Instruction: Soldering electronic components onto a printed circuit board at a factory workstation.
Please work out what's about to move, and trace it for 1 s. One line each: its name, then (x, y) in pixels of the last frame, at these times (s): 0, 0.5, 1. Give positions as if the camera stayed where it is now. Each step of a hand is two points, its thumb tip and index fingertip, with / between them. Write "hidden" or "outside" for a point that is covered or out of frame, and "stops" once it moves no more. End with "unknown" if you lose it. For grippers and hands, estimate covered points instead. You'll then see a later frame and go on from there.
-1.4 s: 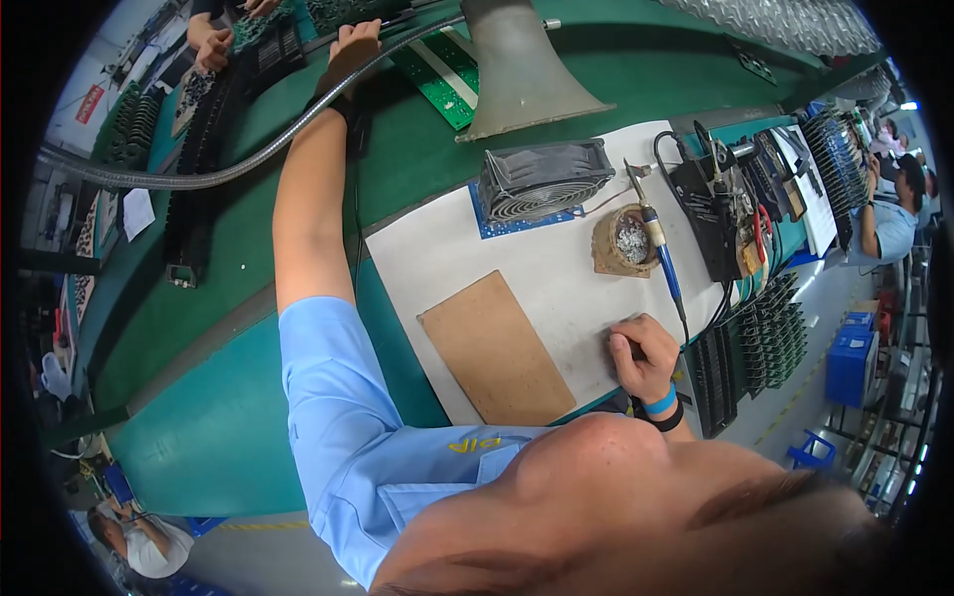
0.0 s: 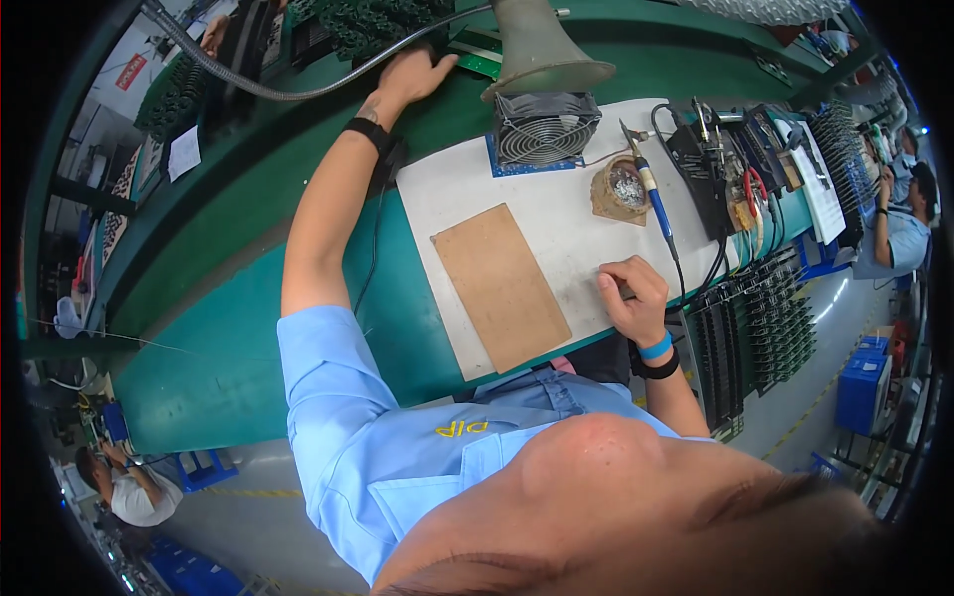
black rack of green circuit boards: (382, 25) (392, 18) (392, 44)
left hand: (453, 60)/(423, 45) (469, 61)/(442, 47) (443, 94)/(413, 83)

